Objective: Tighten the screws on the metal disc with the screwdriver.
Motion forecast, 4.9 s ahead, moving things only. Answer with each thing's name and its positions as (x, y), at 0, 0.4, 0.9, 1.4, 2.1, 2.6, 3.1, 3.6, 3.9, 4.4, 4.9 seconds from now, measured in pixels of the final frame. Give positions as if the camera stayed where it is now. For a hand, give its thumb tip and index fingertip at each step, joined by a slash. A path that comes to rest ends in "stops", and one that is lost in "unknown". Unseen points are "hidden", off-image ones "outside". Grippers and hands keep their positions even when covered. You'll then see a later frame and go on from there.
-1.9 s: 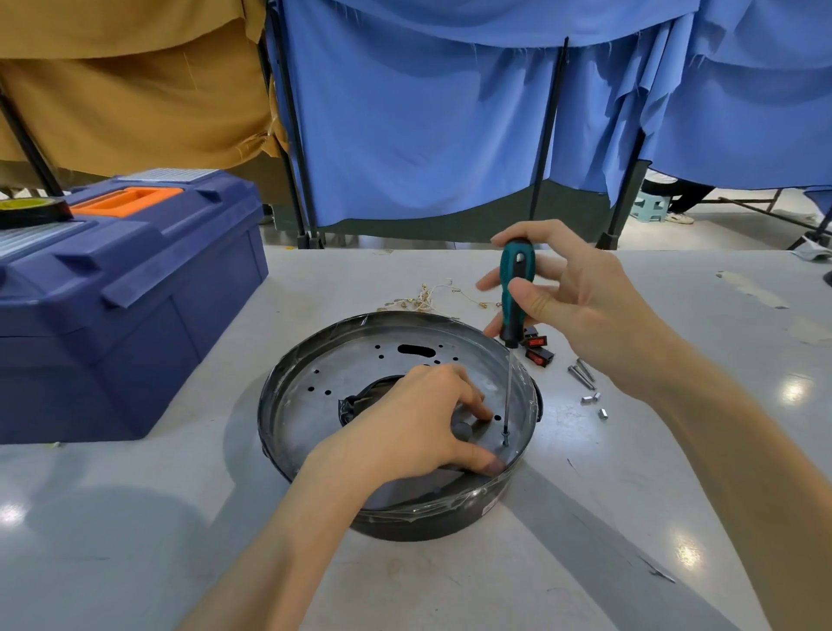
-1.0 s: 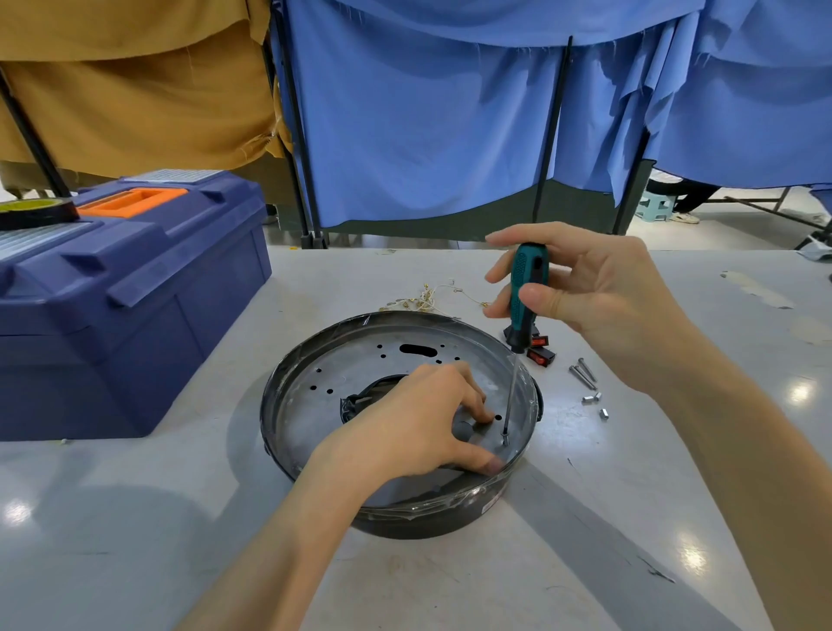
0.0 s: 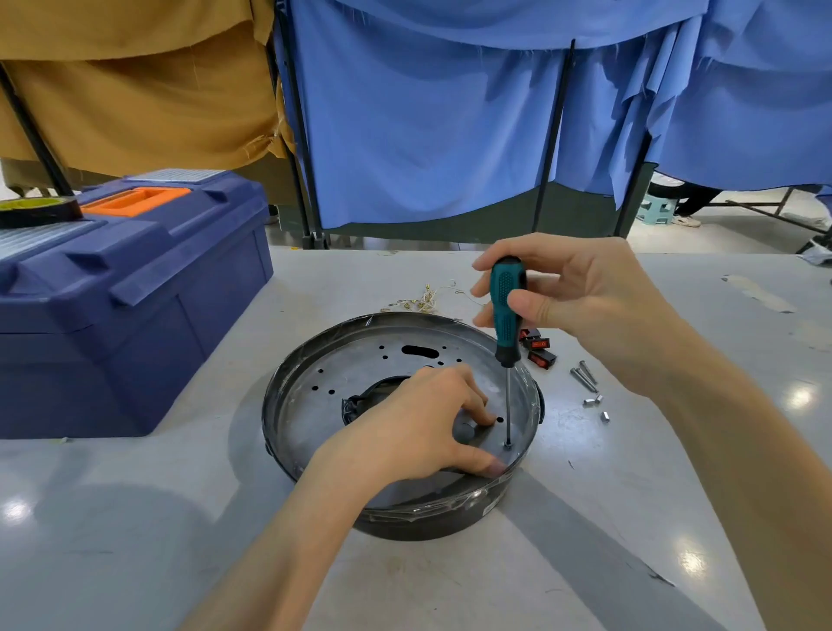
teal-handled screwdriver: (507, 338) (510, 339) (513, 339) (524, 343) (531, 344) (523, 345) (526, 342) (528, 348) stops
left hand: (510, 463)/(499, 418) (508, 465)/(500, 411) (486, 422)/(501, 381) (495, 472)/(507, 385) (548, 342)/(544, 337) (558, 364)/(538, 365) (559, 359)/(523, 343) (566, 371)/(524, 349) (529, 362)/(538, 351) (540, 376)/(542, 352) (580, 377)/(521, 358)
right hand: (503, 301)/(481, 273) (487, 320)/(481, 268) (512, 308)/(489, 271) (515, 304)/(495, 276) (521, 297)/(496, 272) (525, 307)/(497, 277) (517, 302)/(499, 269) (520, 304)/(501, 272) (535, 302)/(507, 274) (536, 319)/(512, 280) (513, 320)/(504, 281)

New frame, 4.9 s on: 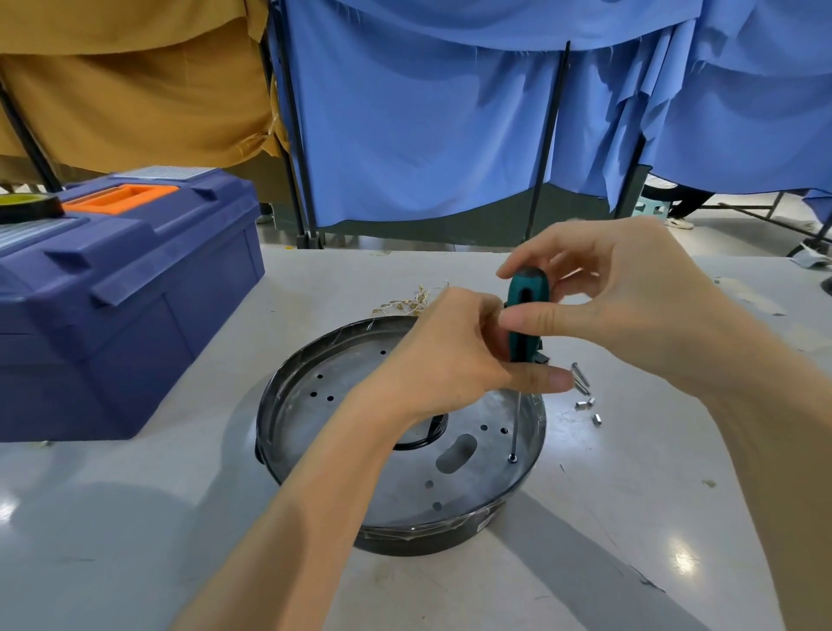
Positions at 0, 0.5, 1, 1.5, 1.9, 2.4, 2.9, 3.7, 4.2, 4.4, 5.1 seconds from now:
teal-handled screwdriver: (523, 355) (530, 360) (526, 361) (529, 366) (526, 367) (522, 368) (517, 367) (523, 370) stops
left hand: (571, 380)/(512, 360) (581, 389)/(524, 375) (576, 388)/(526, 370) (555, 399)/(537, 384) (522, 380)/(527, 361) (550, 397)/(512, 370) (549, 397)/(519, 378) (562, 404)/(522, 369) (544, 400)/(537, 365) (529, 406)/(545, 384) (534, 401)/(515, 385)
right hand: (502, 322)/(494, 283) (522, 314)/(503, 284) (515, 323)/(490, 255) (536, 340)/(501, 297) (525, 332)/(496, 295) (518, 344)/(486, 289) (512, 328)/(488, 278) (513, 337)/(486, 292) (513, 344)/(483, 272) (529, 360)/(504, 294) (526, 338)/(497, 290)

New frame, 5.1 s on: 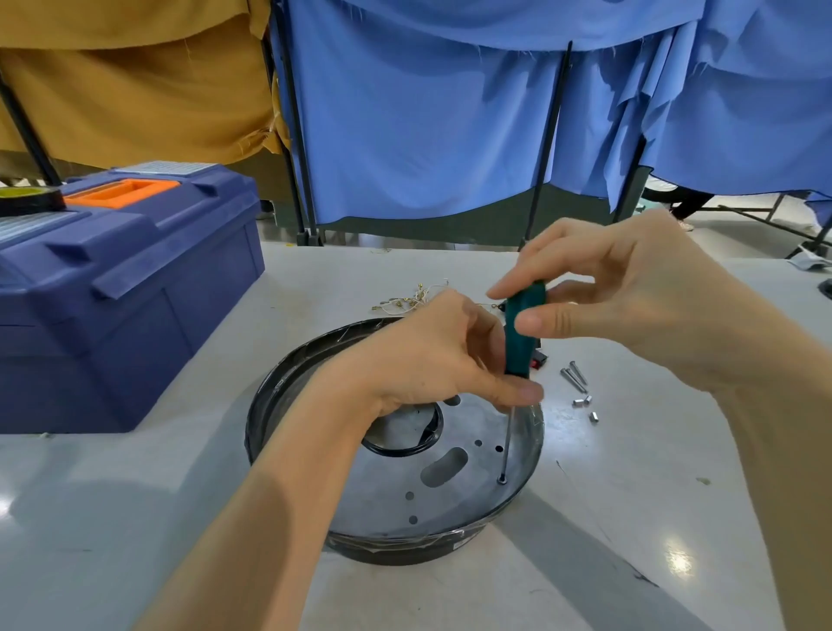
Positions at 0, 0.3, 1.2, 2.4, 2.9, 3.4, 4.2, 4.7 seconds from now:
left hand: (532, 397)/(513, 381) (523, 402)/(528, 380) (514, 398)/(524, 380) (527, 396)/(543, 373) (526, 403)/(528, 375) (544, 400)/(530, 367) (565, 418)/(498, 389) (563, 412)/(530, 385)
right hand: (524, 333)/(495, 287) (525, 350)/(499, 301) (523, 338)/(503, 298) (535, 350)/(503, 280) (526, 341)/(498, 291) (531, 349)/(510, 315) (529, 346)/(498, 296) (527, 334)/(500, 296)

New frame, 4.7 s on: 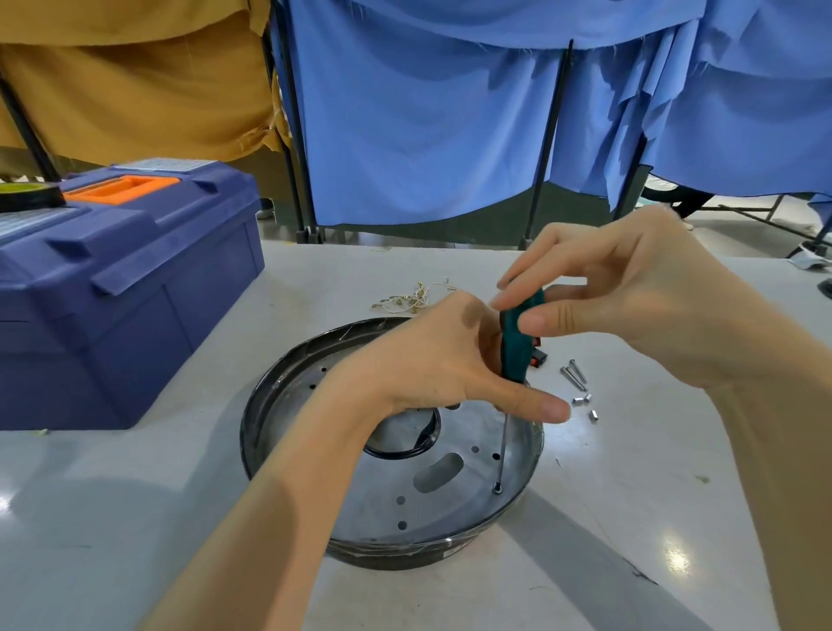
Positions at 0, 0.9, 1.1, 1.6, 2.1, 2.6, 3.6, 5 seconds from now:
teal-handled screwdriver: (514, 372) (518, 378) (517, 376) (504, 352) (512, 354) (505, 351) (497, 353) (522, 352)
left hand: (563, 409)/(530, 382) (494, 508)/(522, 407) (476, 514)/(510, 401) (477, 484)/(496, 378) (477, 488)/(502, 404) (478, 488)/(501, 404) (478, 486)/(501, 406) (490, 495)/(500, 392)
right hand: (527, 331)/(500, 293) (546, 343)/(509, 298) (540, 334)/(504, 294) (507, 321)/(487, 278) (526, 324)/(490, 282) (510, 305)/(480, 269) (487, 303)/(473, 281) (477, 314)/(515, 294)

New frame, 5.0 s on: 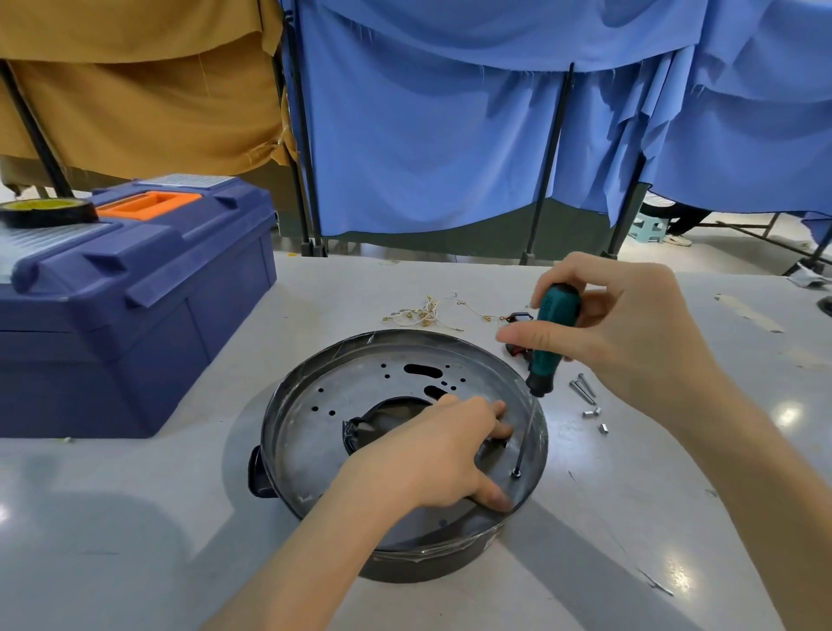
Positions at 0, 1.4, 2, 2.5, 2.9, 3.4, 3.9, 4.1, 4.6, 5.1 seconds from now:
teal-handled screwdriver: (545, 367) (549, 349) (553, 355) (552, 354) stops
round perforated metal disc: (404, 441) (423, 453) stops
left hand: (508, 506)/(514, 405) (582, 368)/(565, 342) (579, 367)/(574, 355) (570, 364)/(571, 357) (572, 369)/(567, 362) (562, 369)/(563, 365) (558, 364)/(565, 356) (539, 359)/(567, 358) (545, 360)/(569, 365) (556, 363)/(569, 360)
right hand: (503, 330)/(535, 311) (512, 277)/(573, 320) (521, 305)/(571, 308) (499, 291)/(580, 329) (533, 290)/(588, 304) (516, 290)/(582, 309) (524, 295)/(562, 294) (536, 295)/(529, 282) (533, 293)/(532, 290) (526, 291)/(545, 294)

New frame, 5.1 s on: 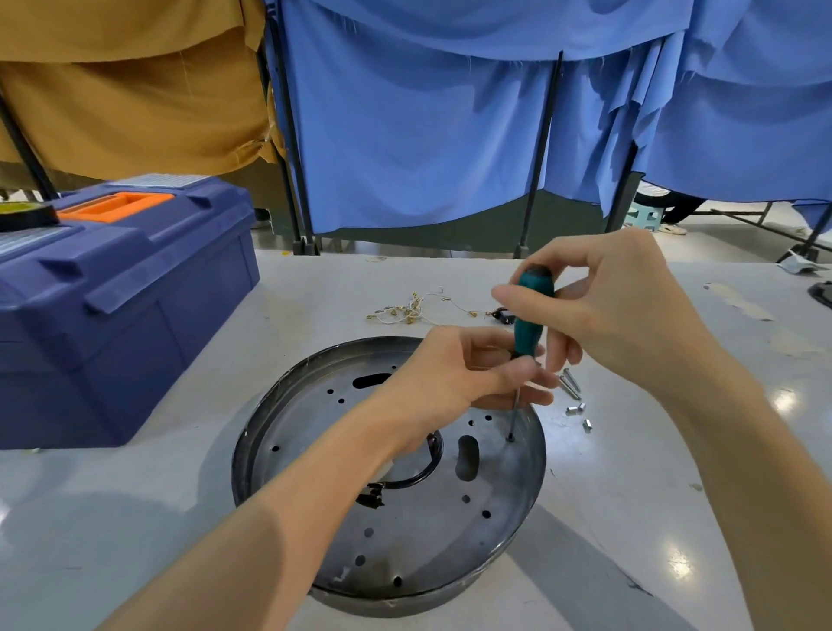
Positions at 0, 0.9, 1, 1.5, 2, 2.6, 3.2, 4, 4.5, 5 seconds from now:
left hand: (530, 360)/(544, 357) (533, 359)/(549, 361) (540, 362)/(544, 358) (537, 363)/(543, 351) (529, 360)/(546, 357) (524, 351)/(545, 357) (521, 346)/(544, 357) (536, 351)/(543, 347) stops
right hand: (495, 287)/(515, 290) (495, 277)/(521, 299) (483, 276)/(536, 303) (491, 279)/(547, 297) (504, 271)/(559, 290) (474, 270)/(542, 293) (502, 266)/(527, 278) (500, 273)/(531, 279) (506, 274)/(537, 295) (504, 272)/(546, 298)

